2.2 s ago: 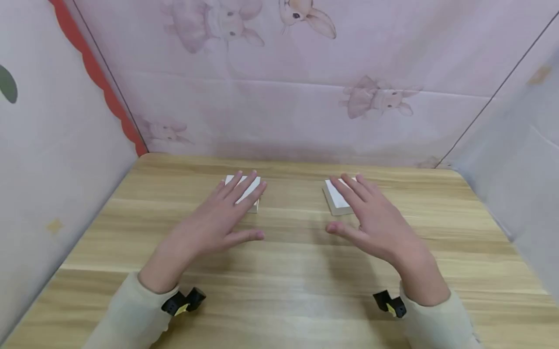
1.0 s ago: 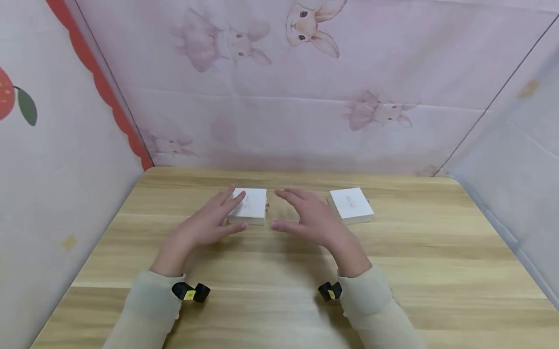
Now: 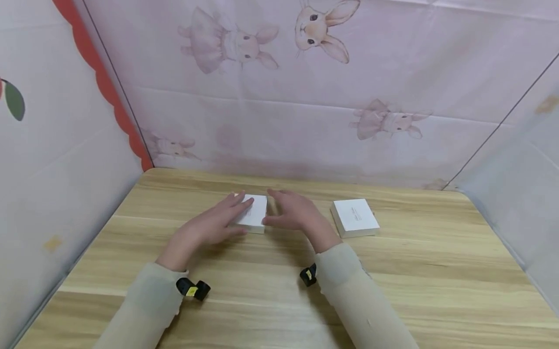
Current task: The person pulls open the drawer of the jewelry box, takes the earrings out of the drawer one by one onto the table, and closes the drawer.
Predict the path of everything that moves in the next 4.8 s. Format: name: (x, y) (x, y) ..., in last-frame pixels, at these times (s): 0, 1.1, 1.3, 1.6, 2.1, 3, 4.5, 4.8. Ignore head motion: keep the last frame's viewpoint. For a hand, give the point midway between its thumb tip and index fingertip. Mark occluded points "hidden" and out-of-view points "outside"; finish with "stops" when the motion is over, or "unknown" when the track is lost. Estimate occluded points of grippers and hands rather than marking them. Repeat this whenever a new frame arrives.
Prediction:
white jewelry box: (249, 213) (251, 217) (256, 221) (262, 224) (275, 237) (296, 259) (305, 276) (305, 276)
left hand: (247, 214) (247, 220) (251, 224) (258, 229) (269, 240) (290, 266) (299, 285) (305, 288)
right hand: (261, 205) (259, 221) (266, 229) (273, 234) (285, 243) (308, 264) (316, 267) (327, 258)

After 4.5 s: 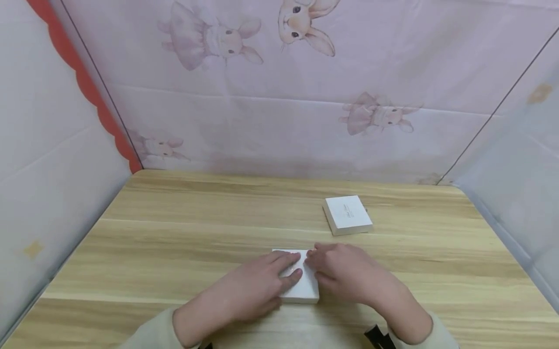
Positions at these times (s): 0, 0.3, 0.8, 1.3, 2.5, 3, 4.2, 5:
right hand: (307, 266) (317, 257) (318, 275) (317, 280) (321, 280) stops

